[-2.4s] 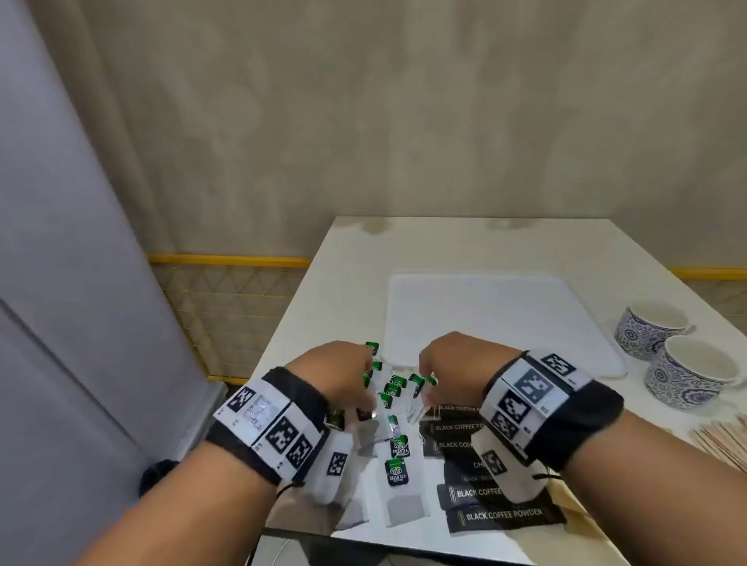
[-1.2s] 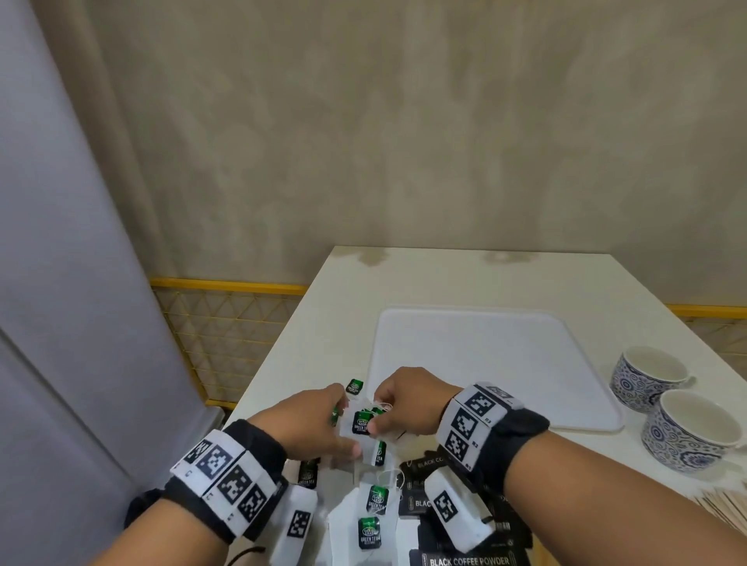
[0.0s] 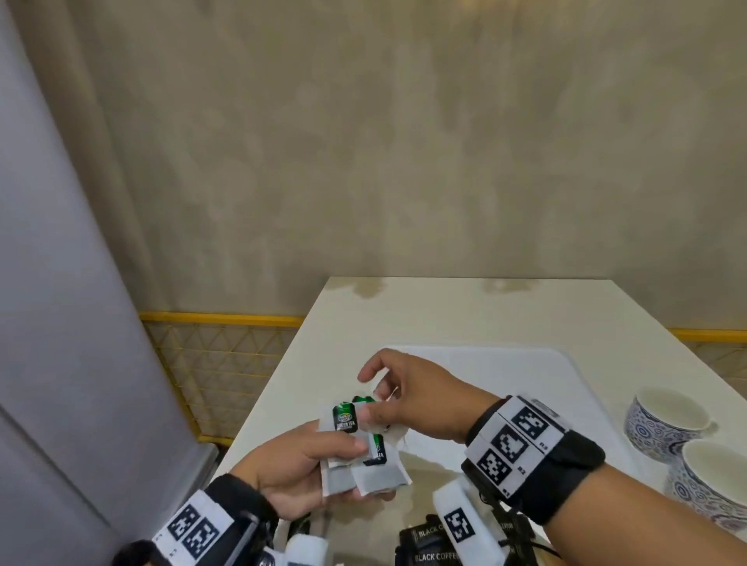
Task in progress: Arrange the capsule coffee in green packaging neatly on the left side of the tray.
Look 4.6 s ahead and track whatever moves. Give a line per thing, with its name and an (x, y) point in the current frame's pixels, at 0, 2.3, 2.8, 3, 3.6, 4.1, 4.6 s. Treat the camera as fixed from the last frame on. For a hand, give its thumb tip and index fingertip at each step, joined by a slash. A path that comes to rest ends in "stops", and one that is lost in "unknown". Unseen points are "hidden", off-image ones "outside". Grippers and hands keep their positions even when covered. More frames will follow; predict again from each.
bunch of green-tagged tea bags: (362, 455) hidden hidden hidden (315, 368) (312, 373) (306, 376)
green-tagged tea bag: hidden (382, 482) (382, 482) (382, 482) (381, 486) (396, 362) (391, 354)

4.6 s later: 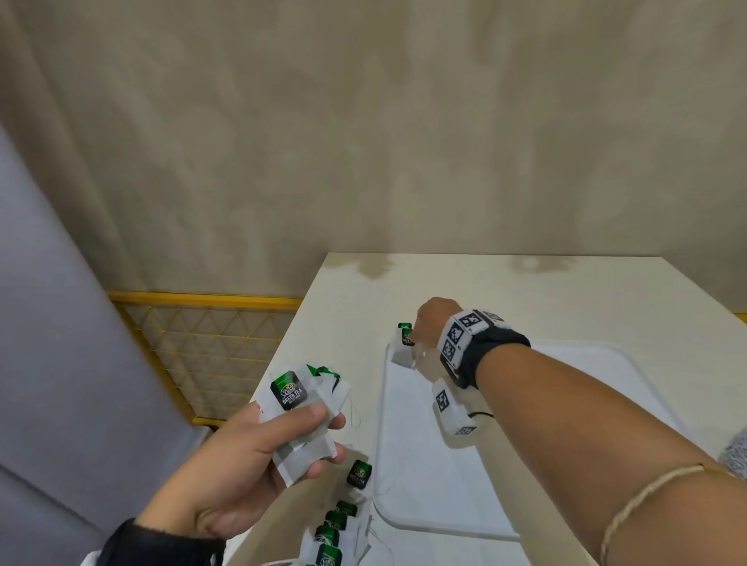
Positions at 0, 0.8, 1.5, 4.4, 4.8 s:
bunch of green-tagged tea bags: (300, 420) (311, 426) (354, 407) (339, 405) (331, 406)
green-tagged tea bag: hidden hidden (379, 377) (405, 364) (405, 361)
left hand: (329, 412)/(342, 386) (338, 426)/(351, 403) (392, 400)/(393, 376) (356, 394)/(358, 390) (348, 395)/(351, 391)
right hand: (413, 334)/(427, 339) (416, 343)/(420, 341) (366, 384)/(371, 359) (414, 353)/(421, 349) (409, 315)/(415, 324)

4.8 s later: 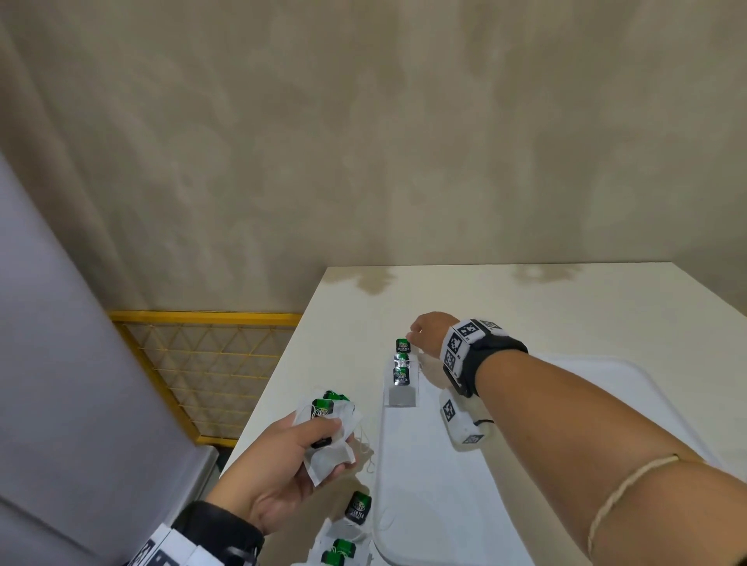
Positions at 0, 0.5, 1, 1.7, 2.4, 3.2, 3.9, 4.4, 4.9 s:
bunch of green-tagged tea bags: (327, 435) (333, 436) (334, 433) (347, 411) (340, 420) (327, 429) (337, 427) (348, 412) (347, 411)
green-tagged tea bag: hidden hidden hidden (362, 431) (376, 432) (403, 404) stops
left hand: (344, 424)/(348, 418) (349, 425)/(353, 417) (352, 423)/(360, 416) (374, 410)/(381, 392) (384, 457)/(381, 399) (349, 438)/(351, 430) (352, 427)/(358, 415) (393, 446)/(387, 403) (392, 472)/(389, 412)
right hand: (409, 332)/(417, 340) (414, 350)/(412, 352) (408, 353)/(411, 344) (363, 437)/(384, 411) (375, 454)/(390, 439) (408, 409)/(424, 417) (407, 404)/(424, 402) (356, 435)/(369, 418) (358, 443)/(378, 418)

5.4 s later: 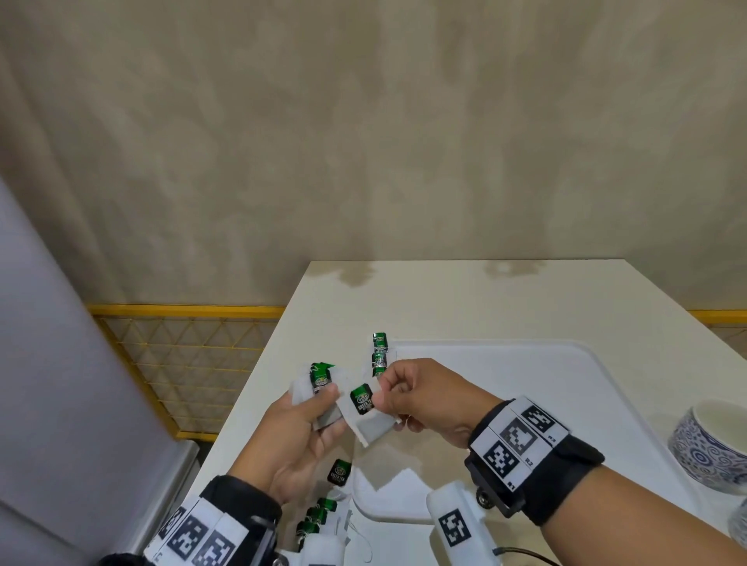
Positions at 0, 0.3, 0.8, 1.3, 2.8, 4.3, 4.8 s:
bunch of green-tagged tea bags: (317, 392) (307, 401) (312, 401) (322, 400) (309, 405) stops
green-tagged tea bag: (368, 413) (398, 404) (379, 395) (379, 398) (378, 382) stops
green-tagged tea bag: hidden hidden hidden hidden hidden (394, 439) (380, 421)
left hand: (339, 388)/(347, 378) (326, 400)/(326, 394) (330, 398)/(332, 393) (333, 395)/(341, 394) (325, 397)/(325, 399) (318, 399)/(312, 392) (323, 405)/(322, 398)
right hand: (369, 401)/(378, 397) (407, 396)/(412, 402) (396, 392)/(402, 408) (385, 386)/(399, 394) (383, 410)/(398, 422) (404, 439)/(405, 429) (389, 416)/(399, 416)

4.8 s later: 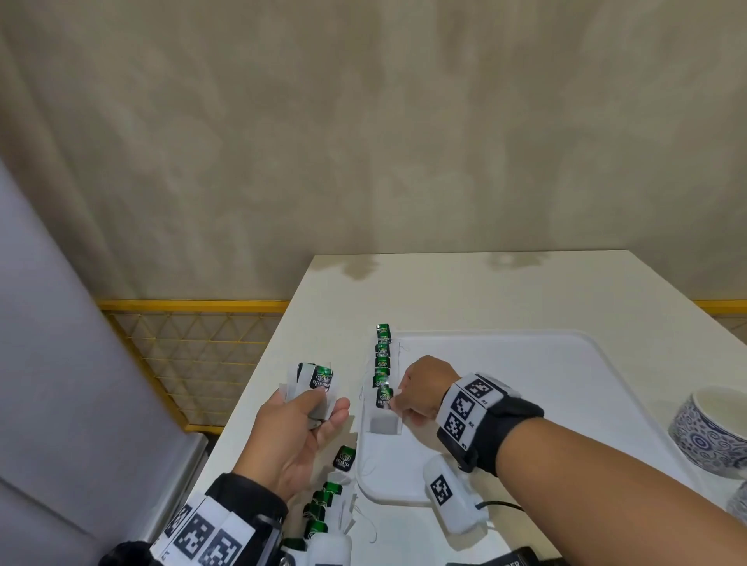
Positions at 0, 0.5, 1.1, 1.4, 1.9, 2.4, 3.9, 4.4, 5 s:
bunch of green-tagged tea bags: (312, 390) (326, 396) (337, 392) (348, 395) (320, 404) (321, 408) hidden hidden hidden
green-tagged tea bag: hidden hidden (354, 393) (379, 395) (382, 429) (378, 429) (381, 414) stops
green-tagged tea bag: hidden hidden hidden hidden hidden hidden (378, 446) (379, 437) (380, 426)
green-tagged tea bag: hidden hidden hidden hidden hidden hidden (328, 422) (363, 420) (380, 461)
left hand: (328, 392)/(327, 386) (337, 394)/(339, 397) (350, 395)/(360, 384) (348, 382)/(360, 388) (317, 398)/(325, 394) (316, 398)/(326, 399) (332, 417)/(329, 395) (363, 415)/(349, 396) (324, 414)/(322, 395)
right hand: (392, 404)/(402, 404) (399, 410)/(409, 409) (364, 383)/(375, 398) (392, 399)/(404, 391) (400, 432)/(400, 422) (398, 431)/(400, 426) (384, 445)/(400, 459) (364, 429)/(380, 434) (385, 468)/(407, 477)

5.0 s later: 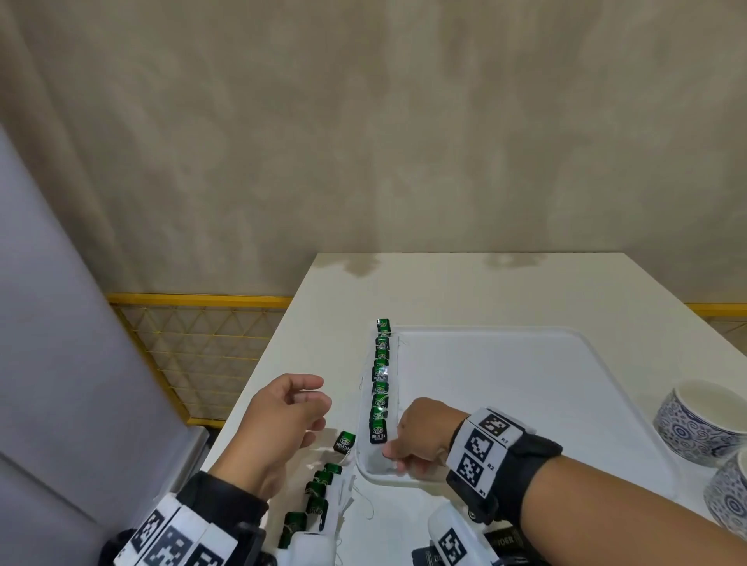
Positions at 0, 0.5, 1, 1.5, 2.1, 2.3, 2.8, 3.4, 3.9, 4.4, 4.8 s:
bunch of green-tagged tea bags: (320, 496) (320, 496) (298, 559) (297, 547) outside outside (323, 541) (320, 518) (276, 529) outside (301, 540)
small bunch of green-tagged tea bags: hidden hidden hidden hidden hidden hidden hidden outside outside (354, 553) (364, 541)
left hand: (326, 399)/(325, 381) (313, 515)/(306, 471) outside/(278, 544) outside/(294, 532) outside/(299, 547) outside/(303, 556) (322, 523)/(295, 538) outside/(340, 492) outside/(309, 499) outside (307, 562)/(336, 525)
right hand: (383, 451)/(403, 459) (363, 461)/(381, 438) (294, 558)/(331, 494) (275, 556)/(292, 498) outside/(310, 537) outside/(301, 523) outside/(321, 501) (322, 510)/(340, 502) (364, 528)/(395, 498) (354, 560)/(375, 535) (374, 535)/(374, 497)

